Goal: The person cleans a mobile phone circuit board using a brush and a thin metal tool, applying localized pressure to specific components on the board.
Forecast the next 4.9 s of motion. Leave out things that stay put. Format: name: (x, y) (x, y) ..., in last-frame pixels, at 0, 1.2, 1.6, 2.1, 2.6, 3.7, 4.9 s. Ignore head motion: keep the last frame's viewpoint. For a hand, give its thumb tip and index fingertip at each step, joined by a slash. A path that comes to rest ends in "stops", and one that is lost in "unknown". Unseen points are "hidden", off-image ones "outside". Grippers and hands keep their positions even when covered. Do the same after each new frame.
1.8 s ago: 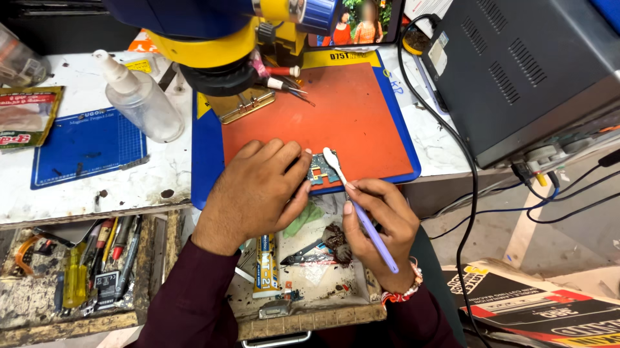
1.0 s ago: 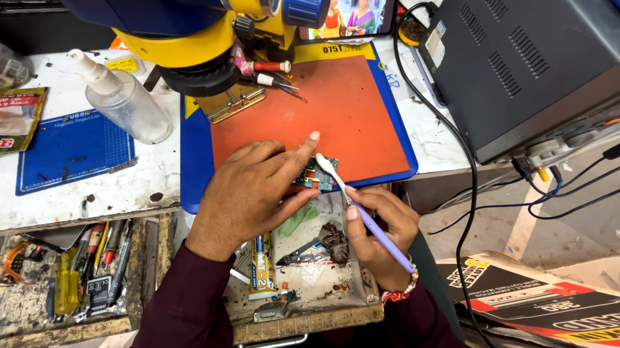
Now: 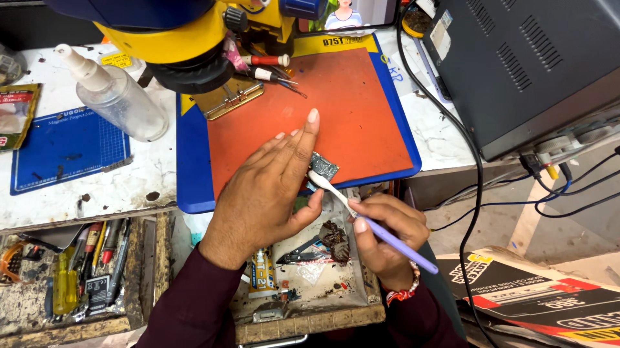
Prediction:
purple and white toothbrush: (371, 224) (365, 225) (371, 223) (359, 219) (357, 217) (368, 231) (364, 234)
phone circuit board: (322, 170) (321, 173) (309, 163) stops
left hand: (321, 191)/(309, 114) (317, 194)/(310, 117) (326, 191)/(290, 103) (326, 193)/(292, 109) (325, 195)/(295, 118) (323, 195)/(297, 121) (323, 194)/(299, 123)
right hand: (358, 216)/(355, 200) (355, 220)/(350, 204) (360, 214)/(359, 198) (349, 215)/(351, 200) (348, 213)/(347, 197) (358, 219)/(357, 205) (350, 222)/(350, 212)

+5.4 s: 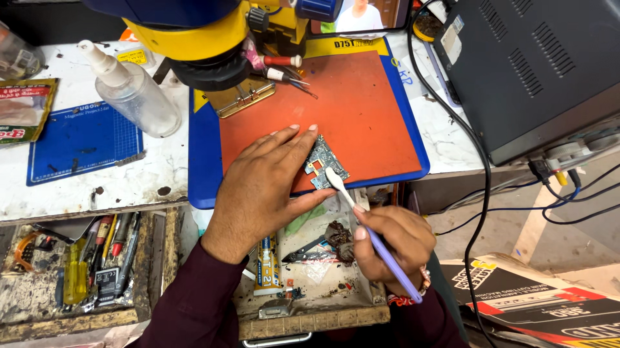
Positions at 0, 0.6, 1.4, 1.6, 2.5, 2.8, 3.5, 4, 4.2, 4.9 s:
purple and white toothbrush: (372, 233) (358, 223) (361, 224) (365, 216) (373, 231) (373, 243) (359, 217) (361, 215) (362, 218) (364, 224)
right hand: (360, 220)/(359, 209) (349, 219)/(349, 205) (355, 221)/(355, 206) (359, 213)/(359, 198) (365, 221)/(366, 206) (363, 229)/(363, 217) (351, 213)/(351, 197) (352, 211)/(352, 193) (353, 210)/(353, 192) (366, 218)/(356, 198)

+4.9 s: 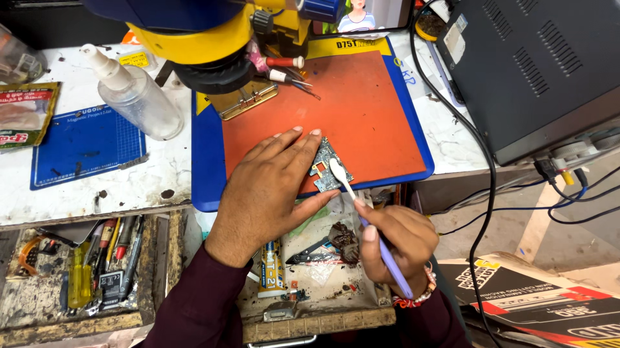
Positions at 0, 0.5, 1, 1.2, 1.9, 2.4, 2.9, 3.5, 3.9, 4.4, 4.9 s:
purple and white toothbrush: (367, 225) (368, 227) (370, 230) (364, 226) (364, 225) (361, 217) (361, 217) (360, 219) (391, 199) (360, 114) (327, 84)
left hand: (336, 196)/(315, 132) (336, 196)/(316, 133) (335, 195)/(316, 133) (335, 195)/(315, 130) (335, 195)/(314, 133) (336, 195)/(315, 133) (338, 198)/(316, 133) (323, 190)/(315, 121) (326, 187)/(311, 112) (327, 187)/(302, 110) (321, 188)/(295, 158)
right hand: (369, 220)/(359, 199) (374, 221)/(367, 206) (371, 224)/(364, 207) (370, 222)/(361, 204) (367, 227)/(360, 204) (363, 220)/(358, 202) (364, 216)/(358, 200) (363, 218)/(354, 194) (380, 208)/(374, 184) (370, 129)/(356, 123) (318, 99)/(314, 90)

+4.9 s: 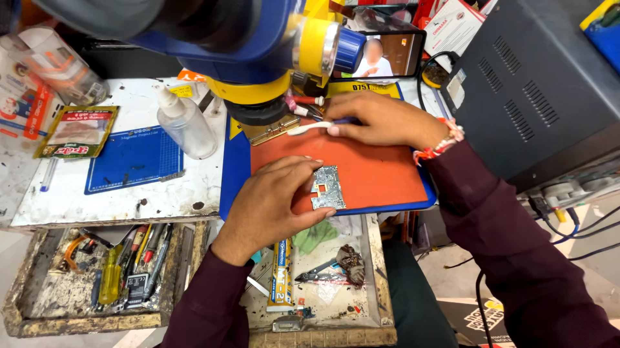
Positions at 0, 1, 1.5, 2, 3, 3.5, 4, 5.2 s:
purple and white toothbrush: (339, 122) (338, 140) (338, 143) (340, 143) (342, 140) (344, 138) (346, 137) (340, 146)
left hand: (328, 212)/(307, 184) (330, 214)/(308, 138) (326, 205)/(307, 136) (327, 205)/(306, 139) (329, 203)/(314, 139) stops
right hand: (330, 134)/(328, 126) (338, 158)/(320, 161) (334, 165)/(321, 168) (338, 166)/(322, 170) (336, 161)/(324, 166) (342, 158)/(322, 169) (344, 157)/(328, 169) (343, 162)/(320, 172)

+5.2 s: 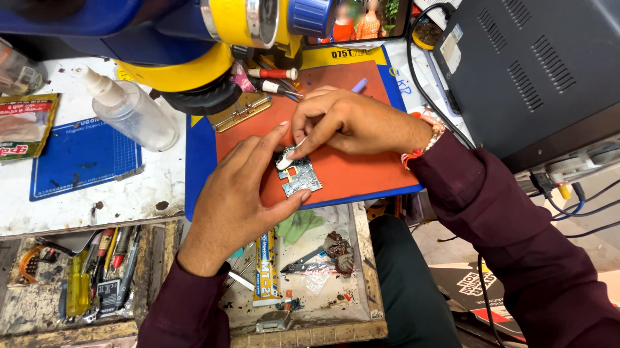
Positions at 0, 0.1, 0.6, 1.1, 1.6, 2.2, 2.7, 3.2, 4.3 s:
purple and white toothbrush: (317, 128) (319, 115) (317, 123) (317, 125) (320, 119) (319, 123) (320, 125) (323, 123) (325, 119)
phone circuit board: (298, 173) (297, 173) (298, 173) (297, 173) (298, 172) (298, 173) (298, 175) (300, 170) (285, 173)
left hand: (308, 196)/(285, 122) (306, 196)/(285, 122) (309, 198)/(277, 108) (308, 198)/(282, 110) (308, 196)/(288, 117) (308, 197)/(288, 118) (307, 195)/(291, 120) (304, 188)/(281, 119) (305, 198)/(276, 124)

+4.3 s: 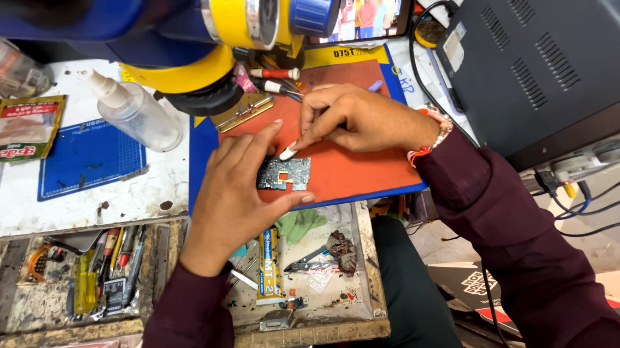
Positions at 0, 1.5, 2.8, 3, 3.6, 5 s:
purple and white toothbrush: (325, 120) (316, 130) (318, 119) (317, 117) (316, 122) (317, 123)
phone circuit board: (285, 174) (292, 165) stops
left hand: (304, 199)/(276, 125) (299, 189)/(276, 157) (292, 186)/(277, 154) (293, 186)/(276, 155) (288, 178)/(277, 154) (293, 185)/(278, 154)
right hand: (328, 137)/(295, 150) (318, 150)/(296, 163) (315, 142)/(290, 156) (316, 140)/(288, 154) (318, 141)/(289, 158) (321, 145)/(290, 164)

